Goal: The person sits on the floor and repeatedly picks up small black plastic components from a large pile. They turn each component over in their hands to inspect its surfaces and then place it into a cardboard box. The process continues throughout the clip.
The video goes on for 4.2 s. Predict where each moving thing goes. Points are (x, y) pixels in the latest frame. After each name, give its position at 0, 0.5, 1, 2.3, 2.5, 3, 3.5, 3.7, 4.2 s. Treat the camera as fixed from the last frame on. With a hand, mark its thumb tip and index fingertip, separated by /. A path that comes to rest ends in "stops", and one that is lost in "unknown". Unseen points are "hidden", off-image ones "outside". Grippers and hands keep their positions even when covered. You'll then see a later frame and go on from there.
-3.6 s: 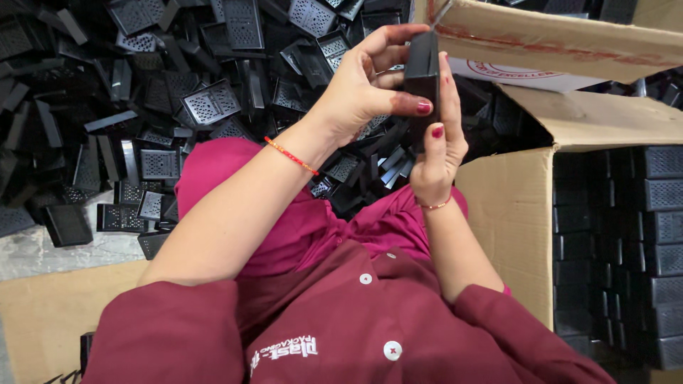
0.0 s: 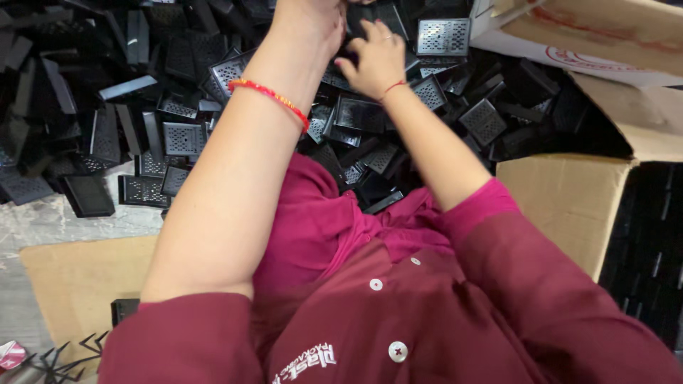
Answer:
black perforated plastic case half: hidden hidden (421, 15) (484, 57) (482, 63) (475, 53) (487, 60) (488, 64) (472, 62)
black perforated plastic case half: hidden hidden (506, 17) (504, 59) (504, 62) (513, 70) (508, 60) (507, 64) (493, 63)

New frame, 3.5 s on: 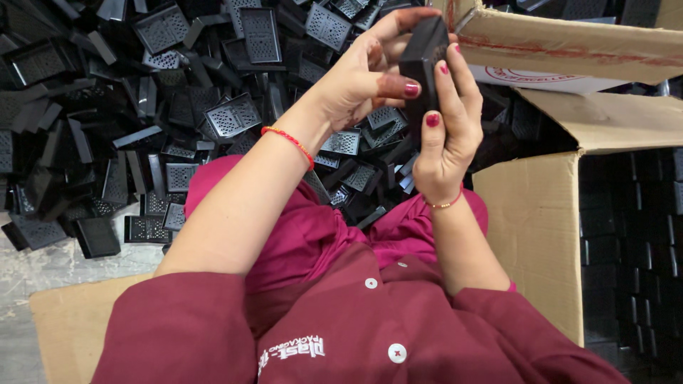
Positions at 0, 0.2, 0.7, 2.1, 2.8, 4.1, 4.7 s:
black perforated plastic case half: (416, 73) (419, 76) (406, 76) (417, 75) (414, 76) (411, 92) (408, 75)
black perforated plastic case half: (432, 70) (433, 73) (422, 74) (470, 63) (429, 75) (424, 93) (421, 68)
left hand: (413, 93)/(435, 13) (413, 94)/(433, 17) (396, 66)/(415, 3) (410, 74)/(424, 7) (413, 84)/(425, 18) (409, 110)/(424, 36) (376, 39)/(406, 21)
right hand: (432, 112)/(441, 64) (433, 114)/(439, 66) (400, 148)/(442, 66) (513, 99)/(489, 56) (431, 110)/(438, 59) (439, 135)/(429, 69) (437, 111)/(460, 83)

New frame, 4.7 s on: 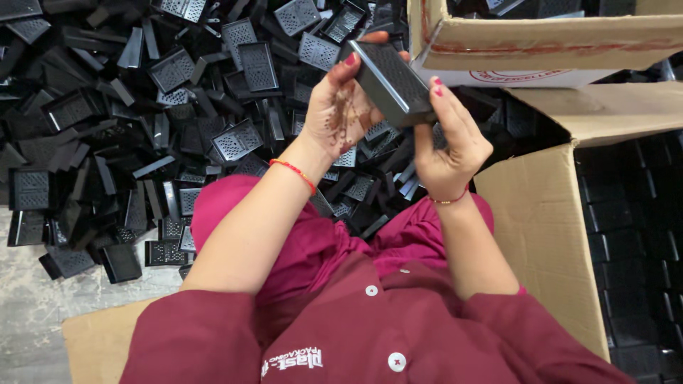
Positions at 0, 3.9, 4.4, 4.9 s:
right hand: (420, 117)/(436, 88) (380, 134)/(380, 131) (321, 187)/(323, 183) (334, 154)/(330, 148)

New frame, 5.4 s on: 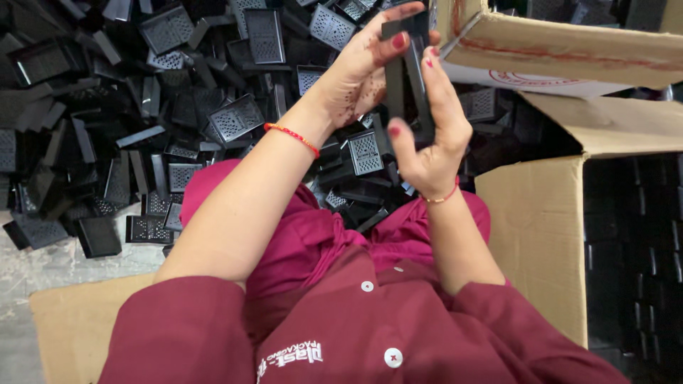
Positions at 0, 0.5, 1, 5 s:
black perforated plastic case half: (395, 75) (412, 76) (396, 90) hidden
black perforated plastic case half: (418, 80) (432, 76) (411, 88) hidden
left hand: (398, 40)/(416, 6) (418, 91)/(435, 23) (412, 97)/(420, 28) outside
right hand: (406, 113)/(426, 65) (430, 114)/(437, 67) (384, 146)/(426, 65) (273, 72)/(272, 58)

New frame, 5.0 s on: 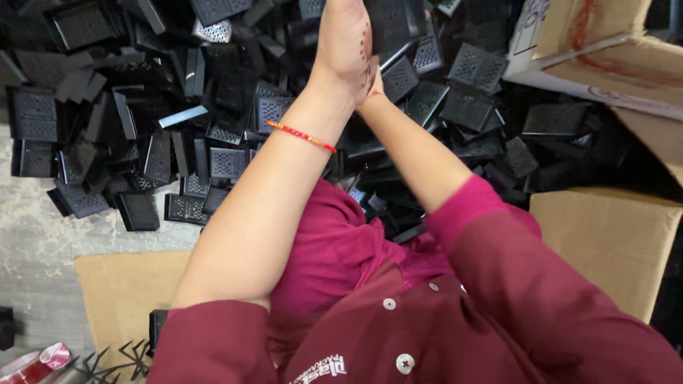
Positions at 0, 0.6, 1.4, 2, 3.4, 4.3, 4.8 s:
black perforated plastic case half: (395, 23) (471, 51) (524, 80) (527, 88) (514, 108) hidden hidden
black perforated plastic case half: hidden (533, 64) (559, 99) (570, 104) (532, 109) hidden hidden
left hand: outside (462, 7)/outside (526, 106)/(549, 8) (525, 130)/(555, 22) (511, 124)/(524, 40) unknown
right hand: (326, 54)/(326, 37) (531, 79)/(585, 28) (536, 138)/(577, 83) (553, 149)/(584, 90) (541, 142)/(565, 87) (682, 59)/outside (383, 93)/(409, 45)

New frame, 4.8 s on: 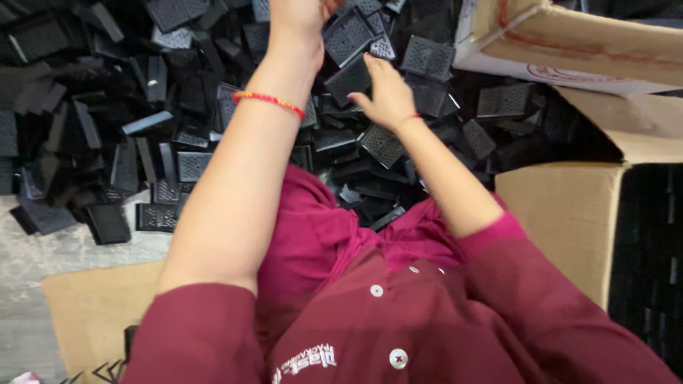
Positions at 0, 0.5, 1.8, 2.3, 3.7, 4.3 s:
black perforated plastic case half: (350, 81) (360, 47) outside outside (463, 34) (467, 67)
black perforated plastic case half: hidden hidden hidden outside (484, 31) (491, 69)
right hand: (346, 87)/(366, 39) (382, 44)/(401, 31) outside outside (483, 79)/(495, 16) (493, 103)/(514, 50)

